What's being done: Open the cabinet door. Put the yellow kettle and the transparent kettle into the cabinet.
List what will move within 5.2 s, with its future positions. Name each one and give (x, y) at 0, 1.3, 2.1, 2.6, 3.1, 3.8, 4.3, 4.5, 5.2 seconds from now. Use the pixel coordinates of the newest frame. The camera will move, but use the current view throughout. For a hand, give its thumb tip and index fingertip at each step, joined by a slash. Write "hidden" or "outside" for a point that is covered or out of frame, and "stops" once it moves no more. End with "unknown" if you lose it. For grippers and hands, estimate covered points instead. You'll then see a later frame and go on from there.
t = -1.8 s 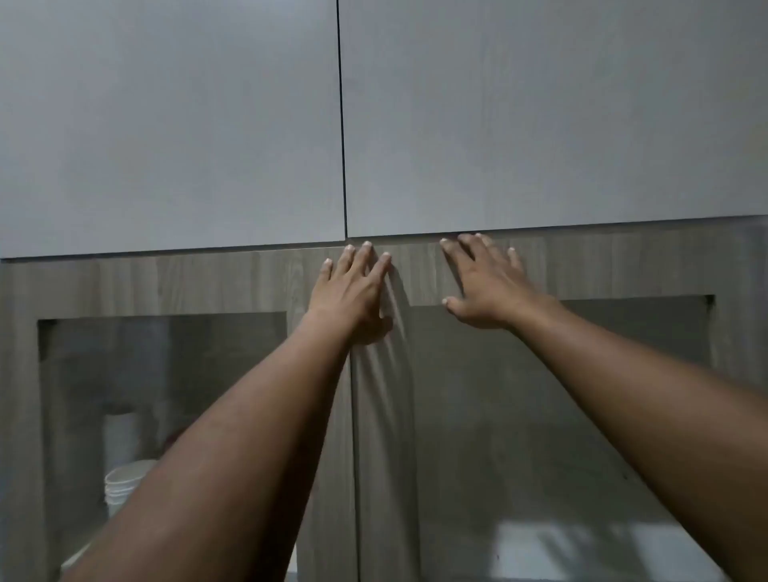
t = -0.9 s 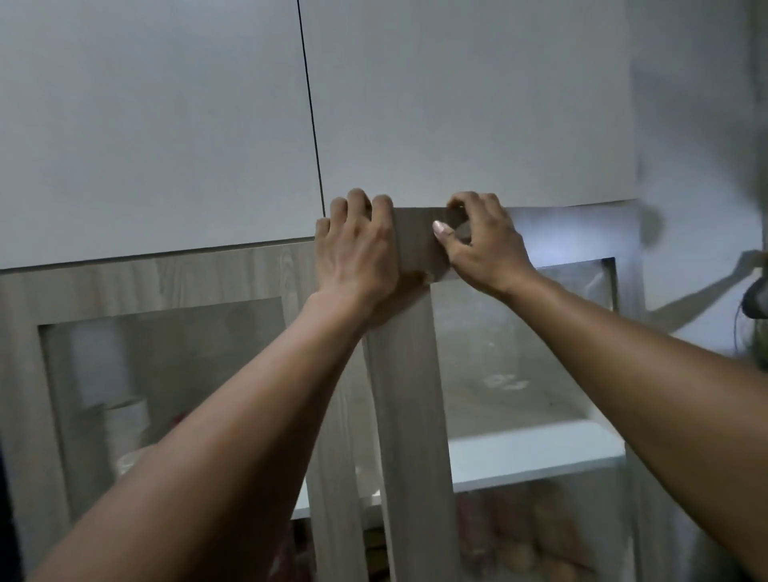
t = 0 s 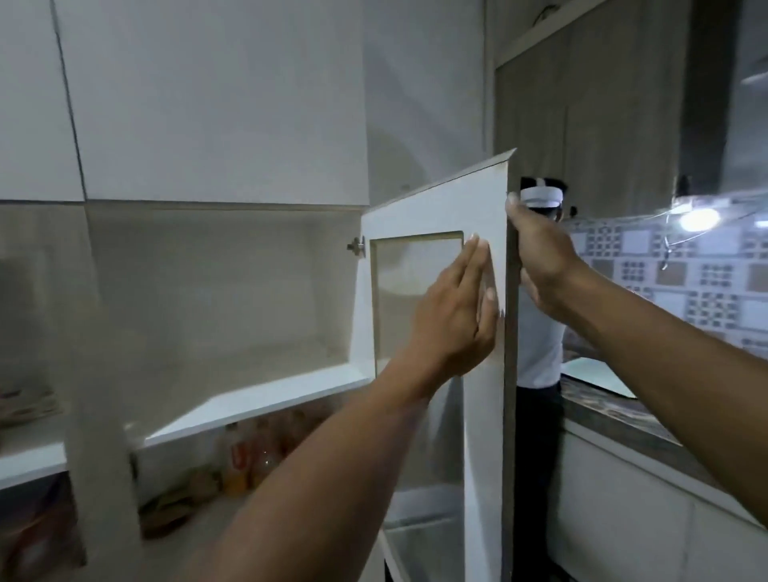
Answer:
wood-framed glass cabinet door: (428, 414) (464, 408) (428, 367) stops
yellow plastic kettle: hidden hidden outside outside outside outside outside outside (297, 368)
transparent kettle with green lid: hidden hidden outside outside outside outside outside outside (218, 379)
left hand: (490, 289)/(480, 239) (557, 321)/(556, 281) outside unknown
right hand: (508, 193)/(477, 217) (591, 308)/(615, 255) (106, 428)/(102, 375) outside outside outside outside outside (293, 326)/(297, 329)

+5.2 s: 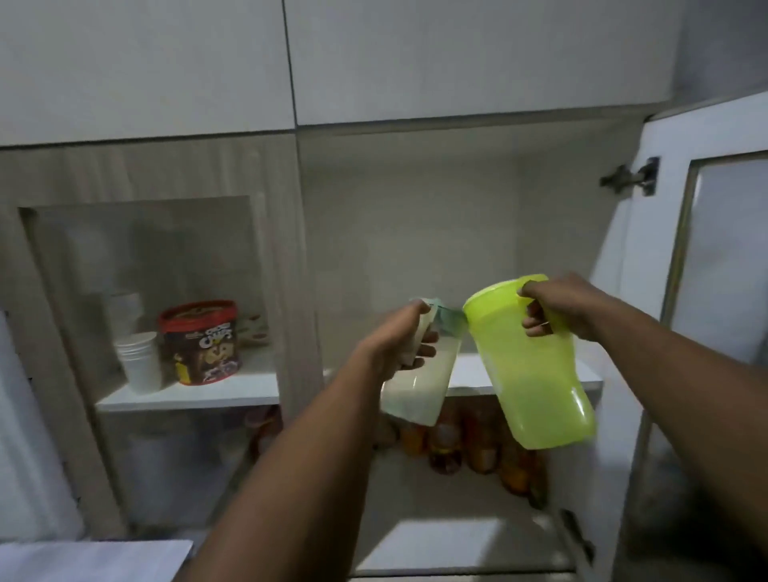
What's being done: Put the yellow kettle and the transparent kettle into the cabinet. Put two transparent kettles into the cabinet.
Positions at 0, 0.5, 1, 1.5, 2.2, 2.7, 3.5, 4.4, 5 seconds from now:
yellow plastic kettle: (528, 362) (547, 289) (515, 283) (506, 273) stops
transparent kettle with green lid: (425, 364) (487, 291) (477, 284) (470, 281) stops
transparent kettle with green lid: outside outside outside outside outside outside outside outside (451, 366)
transparent kettle with green lid: outside outside outside outside outside outside outside outside (363, 402)
left hand: (427, 309)/(437, 331) (492, 289)/(489, 287) (482, 283)/(482, 286) (485, 275)/(473, 288) (356, 334)/(345, 335) outside outside outside (362, 351)/(374, 371)
right hand: (522, 298)/(527, 303) (553, 260)/(550, 264) (519, 268)/(537, 265) (507, 267)/(524, 263) (385, 327)/(386, 326) (16, 501)/(28, 494) outside outside (429, 327)/(440, 335)

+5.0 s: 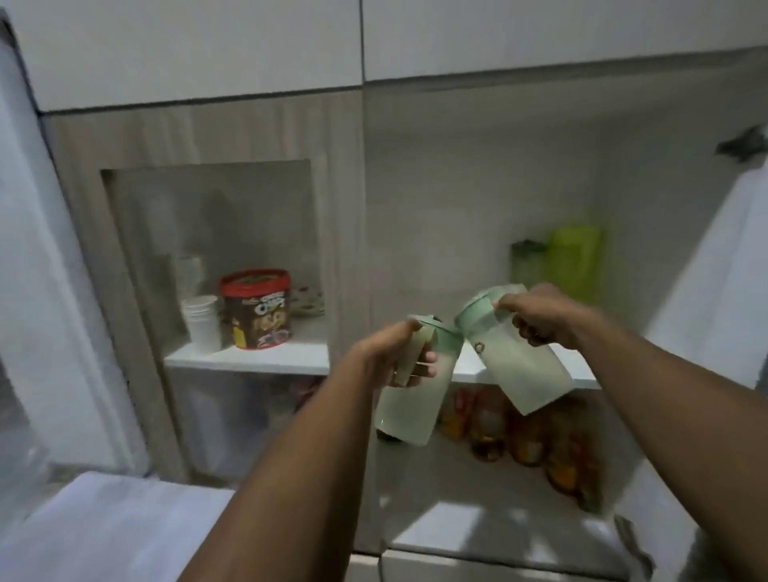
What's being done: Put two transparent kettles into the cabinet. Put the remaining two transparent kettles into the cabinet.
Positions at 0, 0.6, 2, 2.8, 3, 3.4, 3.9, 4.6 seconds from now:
transparent kettle with green lid: (516, 352) (518, 277) (495, 262) stops
transparent kettle with green lid: (420, 380) (477, 282) (461, 258) stops
left hand: (420, 328)/(433, 350) (481, 279)/(486, 282) (456, 270)/(447, 280) outside outside outside outside outside
right hand: (495, 308)/(506, 317) (534, 252)/(521, 263) (475, 272)/(482, 278) outside outside outside outside outside

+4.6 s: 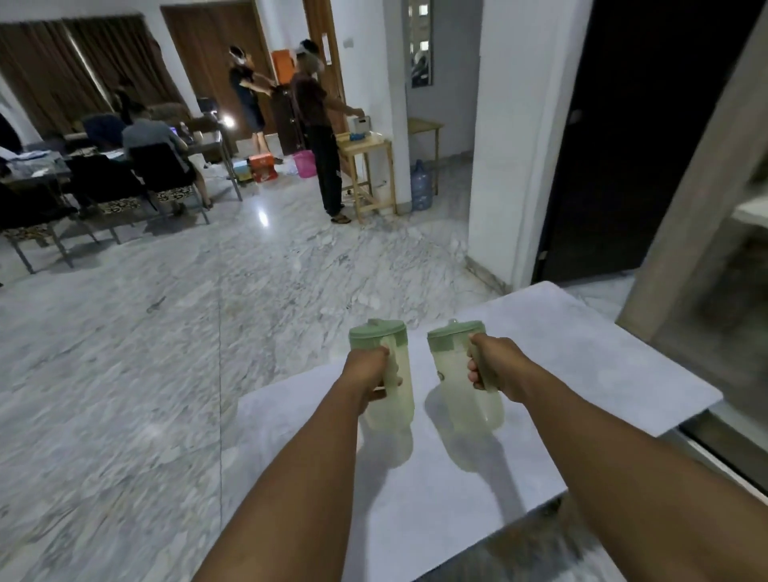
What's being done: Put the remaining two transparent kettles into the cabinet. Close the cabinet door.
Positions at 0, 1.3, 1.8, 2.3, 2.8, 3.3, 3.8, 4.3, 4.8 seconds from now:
transparent kettle with green lid: (466, 377) hidden hidden outside outside outside outside stops
transparent kettle with green lid: (383, 374) hidden outside outside outside outside outside stops

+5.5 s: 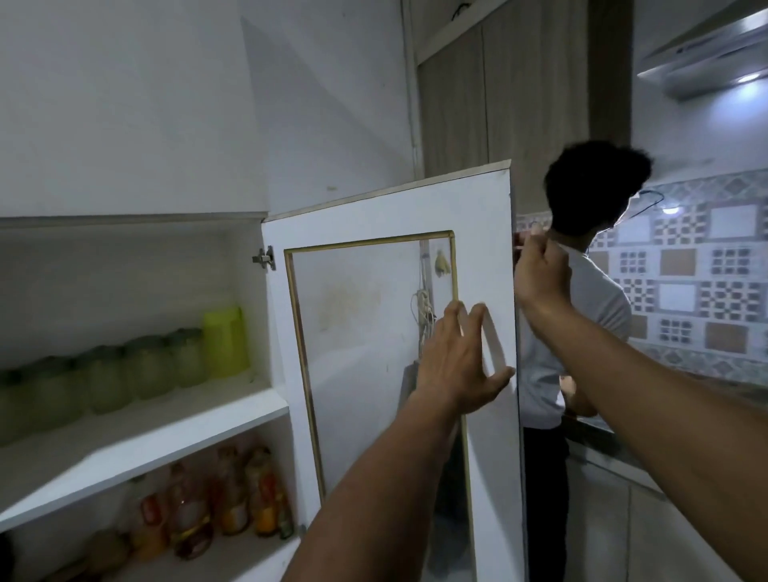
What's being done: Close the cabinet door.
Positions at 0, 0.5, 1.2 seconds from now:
wood-framed glass cabinet door: (390, 426) (307, 478) (124, 474)
left hand: (515, 370)/(482, 305) (407, 427)/(355, 346) outside
right hand: (540, 228)/(511, 249) (419, 237)/(399, 286) outside

